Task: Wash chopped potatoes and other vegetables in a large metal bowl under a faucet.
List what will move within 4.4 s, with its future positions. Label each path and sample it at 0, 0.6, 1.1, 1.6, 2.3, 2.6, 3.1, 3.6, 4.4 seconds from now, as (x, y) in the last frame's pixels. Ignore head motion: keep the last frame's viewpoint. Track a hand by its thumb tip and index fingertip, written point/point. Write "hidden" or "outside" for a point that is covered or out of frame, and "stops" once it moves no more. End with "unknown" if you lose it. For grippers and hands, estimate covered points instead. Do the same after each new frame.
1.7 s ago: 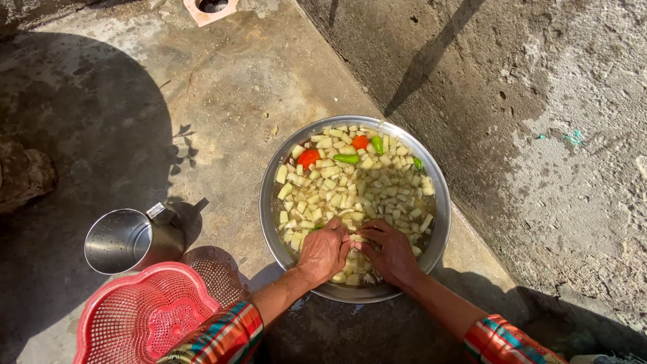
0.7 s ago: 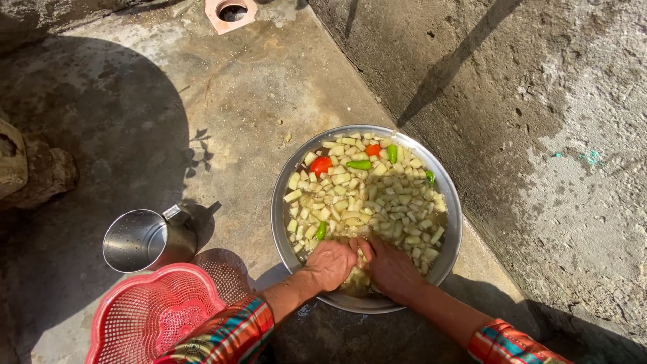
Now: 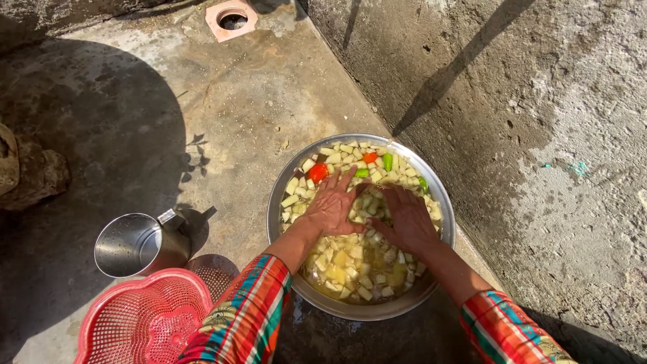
chopped potatoes and mixed vegetables: (360, 224) (359, 225) (356, 224) (356, 232) (355, 232) (352, 248) (364, 237) (383, 210) (303, 224)
left hand: (365, 234)/(367, 179) (369, 218)/(345, 221) (330, 157)/(336, 146) (350, 209)/(349, 166) (289, 259)/(312, 178) (309, 289)/(321, 204) (354, 268)/(350, 204) (381, 248)/(375, 185) (290, 272)/(278, 197)
right hand: (374, 219)/(382, 191) (378, 204)/(387, 218) (376, 182)/(374, 156) (348, 199)/(358, 169) (419, 259)/(386, 182) (401, 284)/(377, 210) (365, 269)/(369, 205) (379, 251)/(385, 183) (298, 270)/(289, 191)

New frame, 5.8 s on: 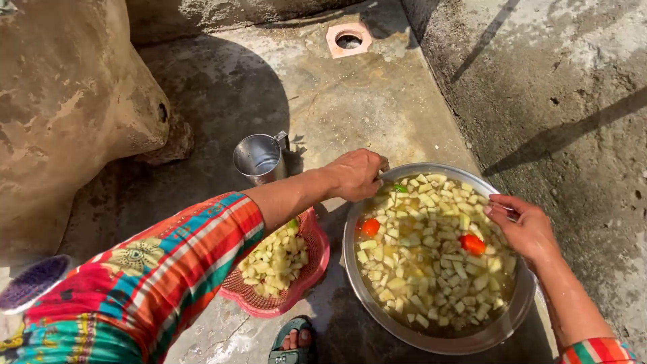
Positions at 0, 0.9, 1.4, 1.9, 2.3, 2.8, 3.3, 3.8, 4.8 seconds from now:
chopped potatoes and mixed vegetables: (435, 253) (430, 251) (437, 263) (433, 280) (436, 276) (462, 259) (449, 258) (298, 237) (423, 253)
left hand: (379, 186)/(379, 176) (428, 233)/(431, 184) (381, 273)/(413, 221) (394, 300)/(415, 231) (426, 304)/(426, 239) (470, 295)/(462, 233) (451, 296)/(442, 231) (287, 274)/(293, 199) (427, 203)/(425, 185)
right hand: (490, 209)/(494, 200) (438, 223)/(440, 195) (488, 287)/(460, 220) (471, 315)/(465, 242) (436, 296)/(446, 247) (465, 273)/(471, 234) (454, 268)/(461, 236) (306, 253)/(309, 203) (425, 204)/(427, 187)

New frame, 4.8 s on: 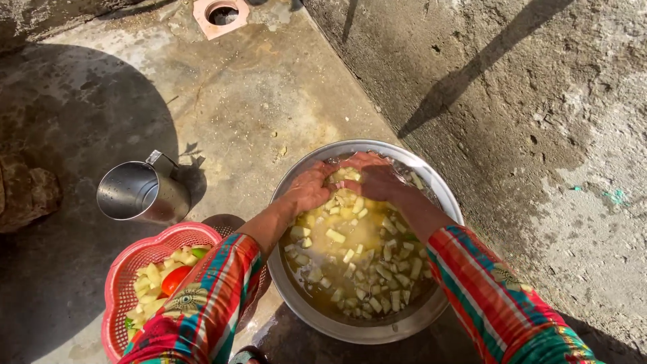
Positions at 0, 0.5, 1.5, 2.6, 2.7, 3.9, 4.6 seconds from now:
chopped potatoes and mixed vegetables: (352, 238) (362, 251) (384, 277) (389, 253) (381, 254) (363, 241) (365, 241)
left hand: (342, 186)/(339, 166) (350, 208)/(345, 198) (351, 318)/(367, 249) (385, 287)/(372, 219) (378, 280)/(361, 217) (332, 194)/(344, 183) (334, 250)/(333, 204)
right hand: (342, 187)/(342, 167) (353, 195)/(355, 192) (391, 256)/(385, 244) (403, 229)/(393, 230) (396, 226)/(384, 226) (402, 180)/(396, 168) (384, 216)/(384, 205)

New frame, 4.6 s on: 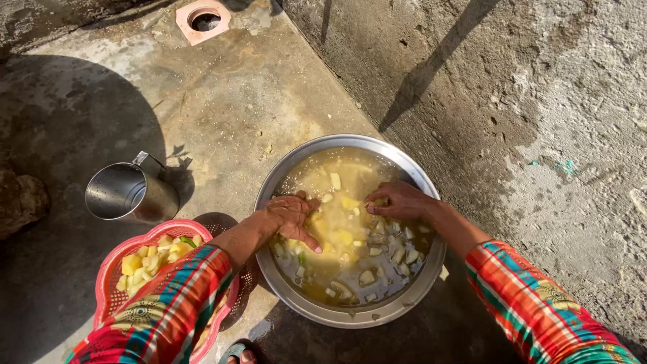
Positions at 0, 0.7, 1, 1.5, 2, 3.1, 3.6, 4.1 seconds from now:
chopped potatoes and mixed vegetables: (349, 238) (353, 267) (355, 264) (361, 244) (269, 234) (166, 273) (347, 174) (359, 190)
left hand: (318, 249)/(317, 203) (329, 286)/(340, 230) (352, 281)/(339, 232) (360, 268)/(353, 215) (272, 271)/(256, 199) (328, 186)/(312, 164) (339, 168)/(337, 151) (338, 175)/(354, 165)
right hand: (368, 213)/(368, 202) (369, 258)/(358, 240) (363, 243)/(355, 238) (375, 221)/(359, 220) (291, 206)/(274, 198) (399, 216)/(412, 204) (363, 169)/(371, 157) (382, 174)/(367, 164)

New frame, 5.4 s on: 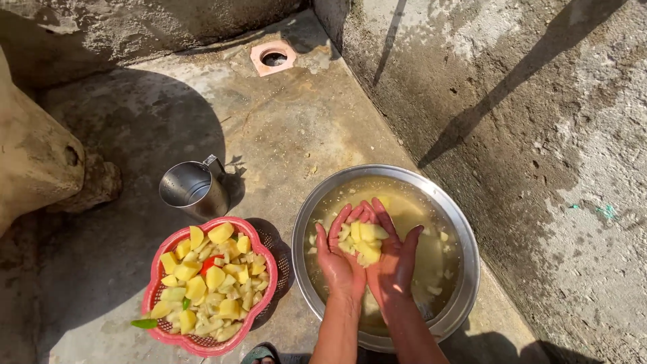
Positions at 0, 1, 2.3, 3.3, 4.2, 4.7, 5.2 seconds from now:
chopped potatoes and mixed vegetables: (363, 241) (209, 291) (349, 236) (233, 270) stops
left hand: (316, 224)/(350, 206) (332, 233)/(334, 222) (349, 209)/(350, 217) (348, 270)/(336, 257) (390, 247)/(395, 219) (403, 274)/(407, 260) (392, 261)/(404, 249)
right hand: (423, 226)/(375, 204) (418, 230)/(409, 228) (396, 229)/(392, 223) (370, 318)/(371, 304) (448, 360)/(449, 338) (429, 309)/(427, 311) (446, 266)/(439, 278)

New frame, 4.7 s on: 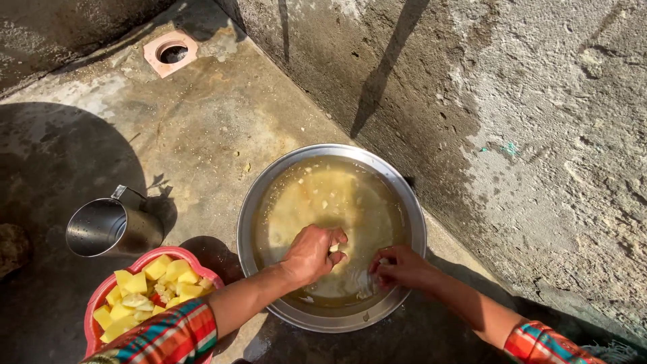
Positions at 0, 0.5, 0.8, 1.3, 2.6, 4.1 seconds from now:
left hand: (341, 255)/(342, 240) (331, 243)/(340, 228) (342, 262)/(342, 266) (356, 282)/(355, 275) (294, 192)/(299, 190) (103, 300)/(113, 299)
right hand: (375, 280)/(374, 283) (386, 233)/(381, 247) (405, 219)/(393, 222) (397, 217)/(383, 222) (389, 209)/(381, 205) (335, 237)/(331, 214)

